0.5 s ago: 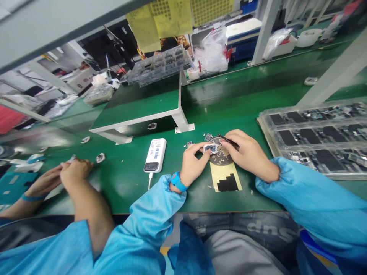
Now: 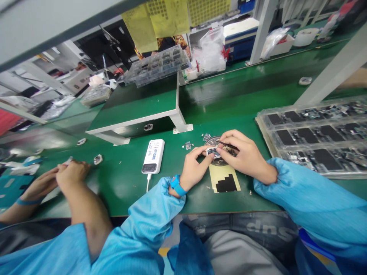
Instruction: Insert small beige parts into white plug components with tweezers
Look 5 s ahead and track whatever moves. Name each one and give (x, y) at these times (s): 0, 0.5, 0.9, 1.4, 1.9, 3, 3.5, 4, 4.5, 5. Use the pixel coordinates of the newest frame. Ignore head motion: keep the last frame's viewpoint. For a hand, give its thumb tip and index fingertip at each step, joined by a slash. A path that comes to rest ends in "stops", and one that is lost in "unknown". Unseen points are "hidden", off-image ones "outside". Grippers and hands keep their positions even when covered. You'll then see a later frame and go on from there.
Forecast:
black tweezers: (229, 146) (231, 140) (224, 144) (225, 146) (230, 145) (245, 147) stops
white plug housing: (213, 152) (211, 148) (209, 110) (198, 107) stops
left hand: (213, 155)/(215, 147) (210, 150)/(210, 142) (207, 108)/(202, 108) unknown
right hand: (221, 149)/(220, 146) (223, 146)/(224, 144) (221, 147)/(220, 146) (221, 147)/(217, 146) (222, 143)/(220, 145) (241, 164)/(241, 152) (246, 168)/(245, 160) (244, 171)/(242, 162) (241, 175)/(242, 161) (240, 175)/(244, 156)

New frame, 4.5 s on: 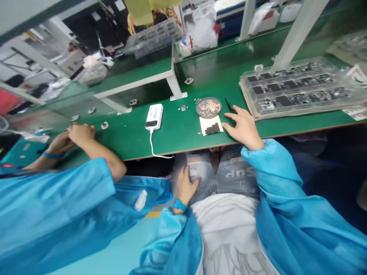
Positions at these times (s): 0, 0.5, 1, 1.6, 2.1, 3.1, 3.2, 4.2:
white plug housing: (259, 67) (259, 67) (259, 67) (259, 67) (259, 67) (259, 67) (259, 67) (233, 70)
left hand: (200, 177)/(192, 166) (201, 178)/(194, 170) (200, 180)/(195, 172) (193, 180)/(194, 181) (196, 173)/(196, 173) unknown
right hand: (223, 124)/(225, 114) (223, 124)/(227, 111) (223, 124)/(228, 110) (228, 125)/(229, 115) (230, 125)/(229, 116) (228, 112)/(230, 100) (227, 109)/(229, 98) (226, 113)/(226, 108)

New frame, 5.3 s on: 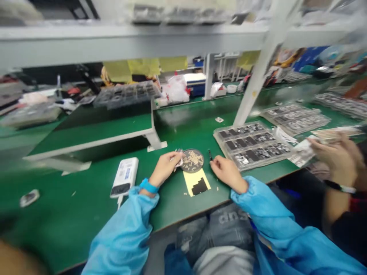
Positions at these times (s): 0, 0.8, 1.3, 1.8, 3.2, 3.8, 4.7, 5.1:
black tweezers: (210, 156) (200, 156) (203, 154) (204, 156) (204, 156) (204, 157) (201, 152) (200, 162)
right hand: (211, 162)/(214, 167) (196, 158)/(196, 157) (198, 160)/(198, 154) (199, 161)/(198, 156) (198, 163)/(196, 157) (197, 162)/(197, 157) (197, 155)/(198, 153) (196, 168)/(195, 167)

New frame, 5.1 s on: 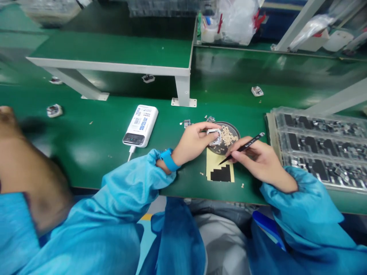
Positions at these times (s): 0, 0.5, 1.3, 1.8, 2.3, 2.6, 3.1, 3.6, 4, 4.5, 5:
black tweezers: (242, 148) (235, 154) (261, 143) (264, 144) (263, 145) (274, 141) (362, 156) (317, 156) (286, 131) (241, 136) (249, 133)
white plug housing: (214, 137) (216, 142) (218, 146) (218, 146) (218, 145) (221, 145) (221, 133) (216, 140) (221, 151) (219, 148) (220, 133)
small circuit board insert: hidden hidden hidden hidden hidden hidden hidden (300, 167) (269, 143) (224, 136) (223, 137)
left hand: (221, 134)/(221, 127) (226, 140)/(224, 134) (221, 143)/(226, 138) (220, 144)/(225, 138) (221, 146)/(225, 137) (224, 142)/(228, 134) (224, 135)/(221, 125) (224, 141)/(222, 133) (233, 149)/(229, 143) (229, 134)/(226, 142) (215, 129)/(222, 124)
right hand: (233, 154)/(232, 152) (226, 162)/(225, 158) (246, 146)/(248, 142) (243, 148)/(245, 144) (244, 149)/(247, 143) (255, 144)/(257, 138) (326, 157)/(311, 160) (297, 162)/(305, 158) (271, 134)/(260, 131) (229, 136)/(227, 134) (229, 138)/(231, 144)

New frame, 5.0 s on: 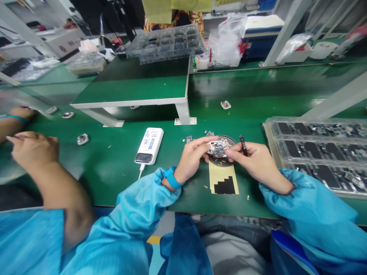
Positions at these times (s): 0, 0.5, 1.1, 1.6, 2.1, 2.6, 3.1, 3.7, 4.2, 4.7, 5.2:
black tweezers: (243, 145) (242, 143) (241, 143) (241, 144) (238, 142) (236, 145) (233, 146) (240, 150) (241, 155) (237, 156) (234, 156)
white plug housing: (218, 147) (219, 147) (220, 147) (219, 147) (219, 150) (217, 149) (215, 149) (217, 154) (217, 156) (215, 154) (214, 153)
left hand: (212, 144)/(219, 139) (223, 155)/(222, 137) (222, 155)/(222, 137) (223, 155)/(222, 138) (227, 157)/(227, 144) (225, 153)/(222, 143) (223, 152)/(220, 144) (220, 154)/(222, 146) (219, 157)/(226, 144) (216, 156)/(225, 143) (216, 155)/(224, 145)
right hand: (225, 152)/(229, 156) (225, 150)/(229, 156) (226, 148)/(229, 156) (223, 151)/(230, 151) (223, 152)/(224, 146) (222, 151)/(221, 151) (221, 150)/(221, 149) (229, 152)/(229, 150) (227, 156)/(225, 153) (224, 158)/(221, 153) (223, 155)/(222, 153)

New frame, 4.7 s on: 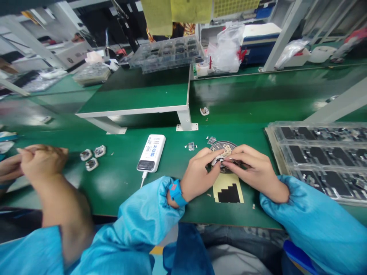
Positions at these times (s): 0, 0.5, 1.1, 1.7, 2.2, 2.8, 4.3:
black tweezers: (241, 163) (238, 163) (236, 154) (250, 146) (260, 156) (259, 169) (267, 174)
white plug housing: (218, 160) (217, 160) (212, 136) (215, 113) stops
white plug housing: (204, 112) (204, 112) (204, 112) (211, 124) (217, 134) (222, 187) (221, 181)
left hand: (220, 163)/(228, 150) (219, 162)/(227, 151) (214, 136)/(221, 130) (206, 116)/(201, 109) (221, 137)/(216, 124) (231, 190)/(234, 172) (226, 174)/(232, 167)
right hand: (228, 165)/(225, 160) (226, 162)/(225, 160) (231, 153)/(227, 153) (245, 153)/(236, 158) (243, 162)/(239, 158) (242, 177)/(243, 174) (246, 178)/(248, 174)

